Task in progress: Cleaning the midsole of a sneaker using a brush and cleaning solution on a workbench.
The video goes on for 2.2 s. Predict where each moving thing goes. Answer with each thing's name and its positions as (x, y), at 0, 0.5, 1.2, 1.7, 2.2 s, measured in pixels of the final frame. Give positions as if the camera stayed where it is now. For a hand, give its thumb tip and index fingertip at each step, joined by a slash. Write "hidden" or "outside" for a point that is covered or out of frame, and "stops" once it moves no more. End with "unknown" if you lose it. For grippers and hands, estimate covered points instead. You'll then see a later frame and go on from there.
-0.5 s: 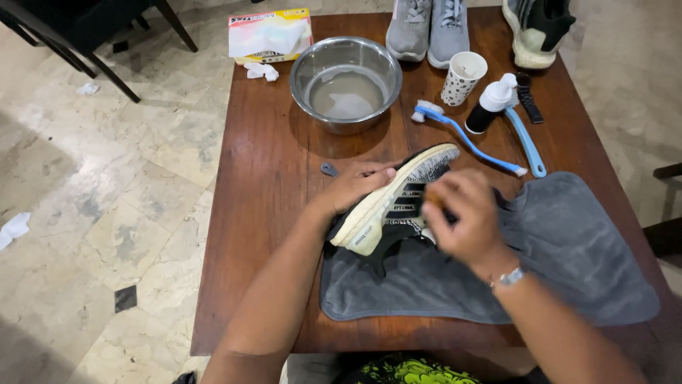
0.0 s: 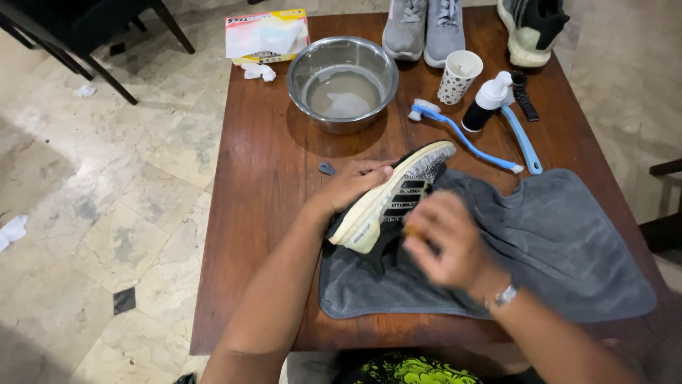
small wooden shoe brush: (418, 234) (405, 254) (446, 207) (444, 206) (441, 206)
right hand: (403, 239)/(406, 222) (394, 264)/(395, 247) (438, 210)/(445, 192) (435, 209)/(439, 193) (432, 210)/(437, 193)

